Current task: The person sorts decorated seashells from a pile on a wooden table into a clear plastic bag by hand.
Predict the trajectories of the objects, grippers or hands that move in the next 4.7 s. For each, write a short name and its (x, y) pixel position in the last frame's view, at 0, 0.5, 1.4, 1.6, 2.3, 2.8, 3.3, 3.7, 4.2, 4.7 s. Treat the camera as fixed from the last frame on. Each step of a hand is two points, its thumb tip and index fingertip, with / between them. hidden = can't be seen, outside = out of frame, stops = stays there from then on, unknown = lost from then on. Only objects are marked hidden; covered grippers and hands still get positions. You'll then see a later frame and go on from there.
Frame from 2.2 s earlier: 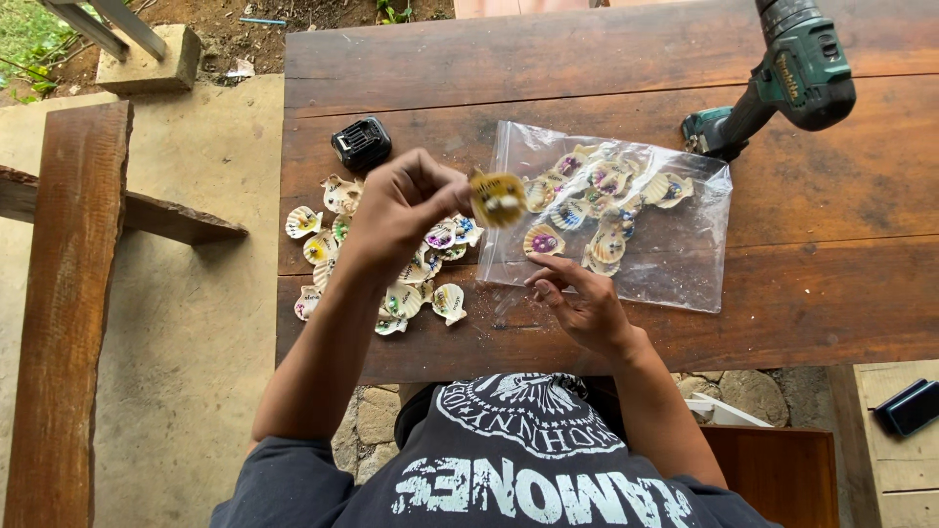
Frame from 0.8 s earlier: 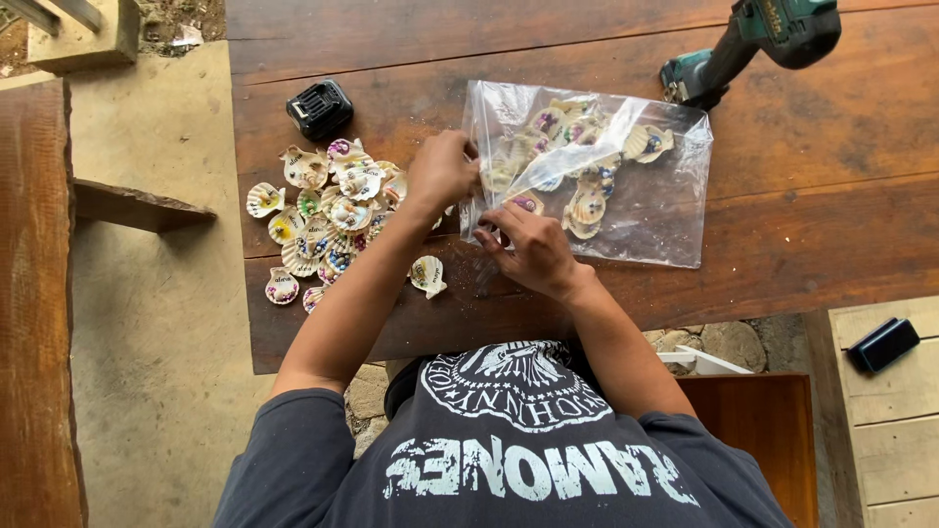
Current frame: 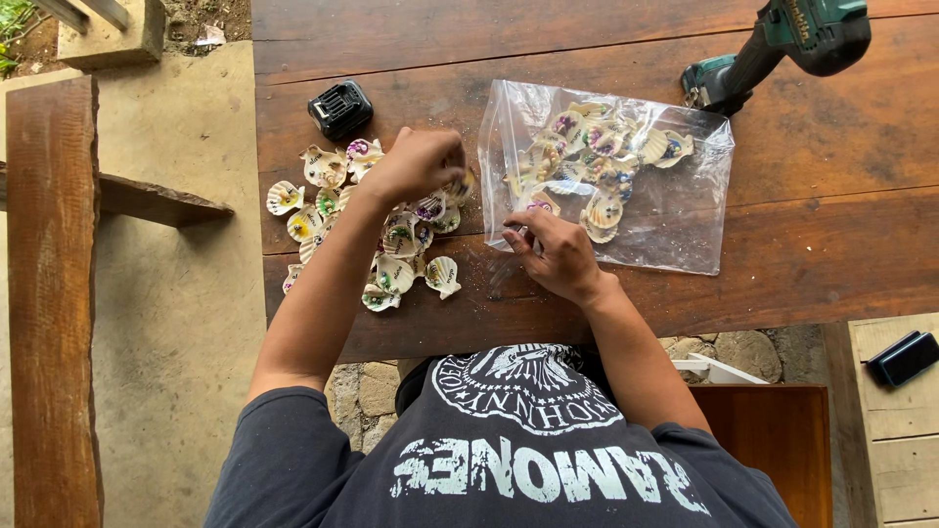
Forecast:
shell with blue beads: (461, 186) (493, 140) (528, 136) stops
tan ribbed shell: hidden hidden (427, 182) (427, 182) (490, 144) (510, 155) (510, 155) hidden hidden hidden
shell with purple beads: (428, 208) (428, 208) (428, 208) (428, 208) (428, 208) (428, 208) (472, 168) (501, 188) stops
left hand: (461, 177)/(458, 167) (498, 139)/(485, 139) (418, 179)/(420, 170) (424, 162)/(426, 155) (480, 134)/(479, 121) (449, 156)/(445, 153) (474, 162)/(463, 155) (503, 177)/(497, 173) (447, 196)/(449, 187) (449, 201)/(449, 199)

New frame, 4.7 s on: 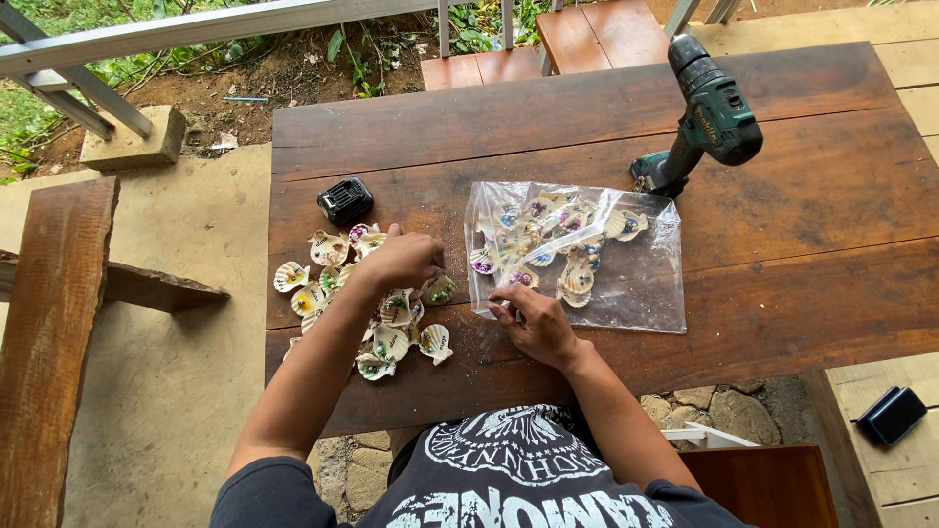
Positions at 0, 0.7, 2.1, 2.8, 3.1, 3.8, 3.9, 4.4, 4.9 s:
clear plastic zip bag: (575, 257) (570, 255) (525, 246) (543, 252) (547, 256) (554, 256) (555, 255) (553, 250) (556, 246)
shell with green beads: (437, 289) (484, 265) hidden hidden hidden hidden hidden hidden hidden
left hand: (439, 275)/(439, 273) (484, 263)/(478, 261) (554, 277)/(558, 248) (471, 245)/(479, 244) (521, 268)/(524, 262) (571, 248)/(571, 242) (567, 239)/(563, 244) (563, 231)/(569, 211) (556, 244)/(585, 221)
right hand: (492, 305)/(487, 296) (485, 311)/(480, 293) (606, 252)/(617, 232) (584, 296)/(587, 270) (583, 295)/(587, 273) (614, 279)/(618, 259) (610, 281)/(613, 260) (608, 282)/(614, 260) (607, 283)/(616, 268)

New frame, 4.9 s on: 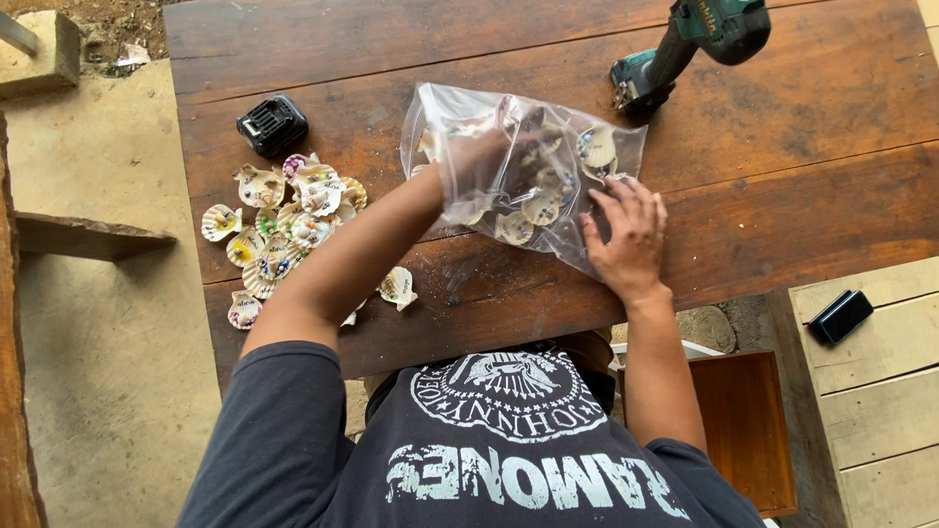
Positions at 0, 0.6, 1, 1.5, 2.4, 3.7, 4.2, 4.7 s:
clear plastic zip bag: (525, 172) (504, 169) (504, 169) (504, 169) (511, 174) stops
cream decorated scallop shell: hidden (308, 181) (314, 196) (390, 183) (420, 171) (422, 151) hidden hidden
left hand: (524, 168)/(557, 139) (313, 183)/(329, 170) (317, 191)/(320, 184) (382, 181)/(374, 176) (416, 161)/(409, 207) (395, 161)/(392, 167) (289, 42)/(286, 47) (303, 22)/(311, 35)
right hand: (582, 211)/(592, 193) (551, 211)/(564, 174) (528, 231)/(533, 195) (544, 236)/(554, 204) (498, 266)/(502, 234) stops

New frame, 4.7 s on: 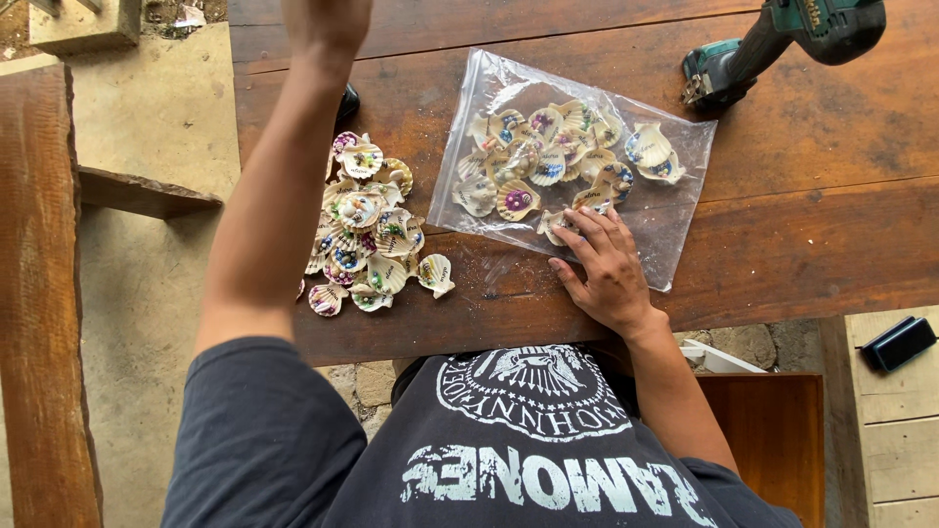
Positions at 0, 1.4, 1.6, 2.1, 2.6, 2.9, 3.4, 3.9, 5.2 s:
shell with yellow decoration: hidden hidden hidden (523, 182) (465, 208) (462, 210) (464, 213) (471, 217) (462, 119)
left hand: outside/(375, 13) (367, 173)/(360, 167) (392, 179)/(394, 177) (401, 206)/(400, 185) (461, 213)/(451, 190) (451, 214)/(442, 195) (447, 222)/(446, 206) (456, 231)/(454, 226) (470, 221)/(449, 193)
right hand: (548, 261)/(552, 227) (521, 264)/(518, 236) (512, 253)/(503, 226) (533, 195)/(537, 197) (493, 218)/(477, 197) (485, 207)/(475, 178) (496, 216)/(461, 203) (492, 213)/(488, 197) (480, 113)/(472, 103)

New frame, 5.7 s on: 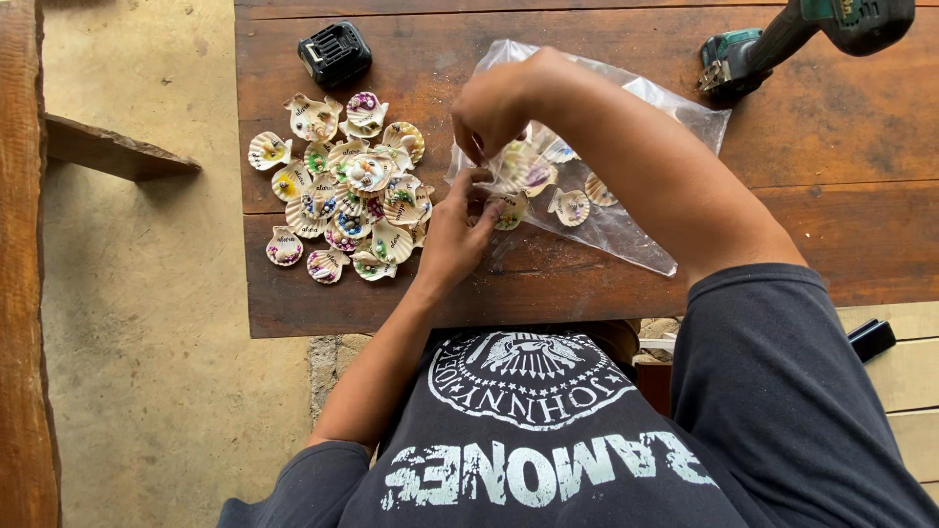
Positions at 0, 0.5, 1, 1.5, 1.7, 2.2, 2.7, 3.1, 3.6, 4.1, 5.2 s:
shell with yellow decoration: (514, 158) (495, 155) hidden hidden hidden hidden hidden hidden hidden hidden hidden
cream shell with beads and lettering: (506, 207) (485, 191) (497, 162) (491, 156) (499, 162) (488, 162) (446, 121) (489, 171) (505, 174) hidden hidden
left hand: (501, 205)/(492, 181) (471, 193)/(442, 146) (472, 191)/(492, 146) (492, 180)/(483, 160) (500, 185)/(487, 173) (482, 178)/(476, 176) (480, 188)/(480, 174) (507, 231)/(499, 199) (491, 198)/(472, 191) (467, 129)/(468, 141) (534, 141)/(544, 134)
right hand: (491, 156)/(487, 166) (463, 146)/(466, 147) (514, 140)/(505, 134) (510, 158)/(499, 131) (509, 148)/(500, 136) (500, 149)/(494, 138) (448, 105)/(439, 104) (477, 154)/(471, 164) (483, 111)/(461, 116) (652, 148)/(675, 105) (608, 240)/(653, 188)

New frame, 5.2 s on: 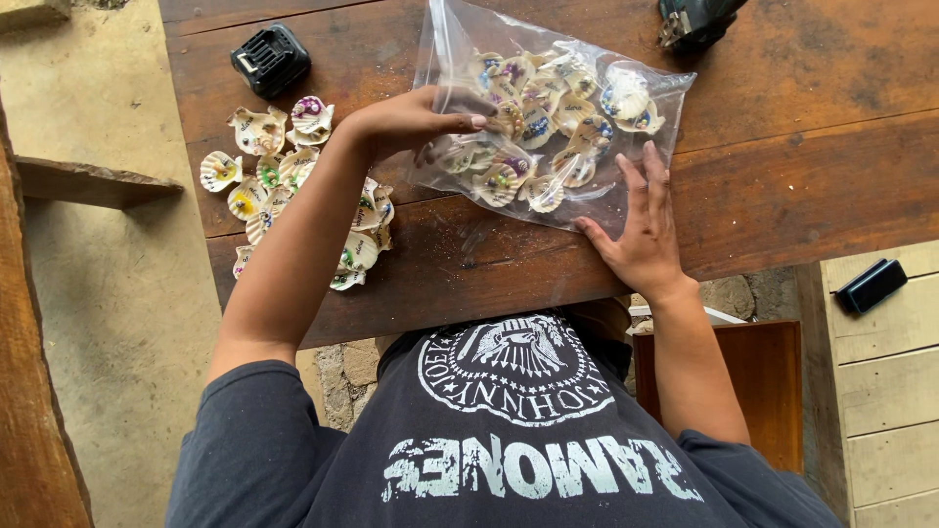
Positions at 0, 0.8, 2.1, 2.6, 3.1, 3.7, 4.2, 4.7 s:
clear plastic zip bag: (549, 117) (544, 116) (509, 77) (508, 73) (475, 86) stops
amber shell with lettering: hidden hidden hidden hidden (302, 124) (302, 123) (431, 102) (431, 98)
left hand: (479, 128)/(494, 116) (471, 57)/(468, 96) unknown
right hand: (577, 218)/(615, 159) (601, 176)/(635, 122) (633, 120)/(633, 118) (640, 114)/(638, 111) (498, 226)/(499, 186) (600, 188)/(588, 166) (453, 153)/(434, 92) (462, 146)/(446, 109)

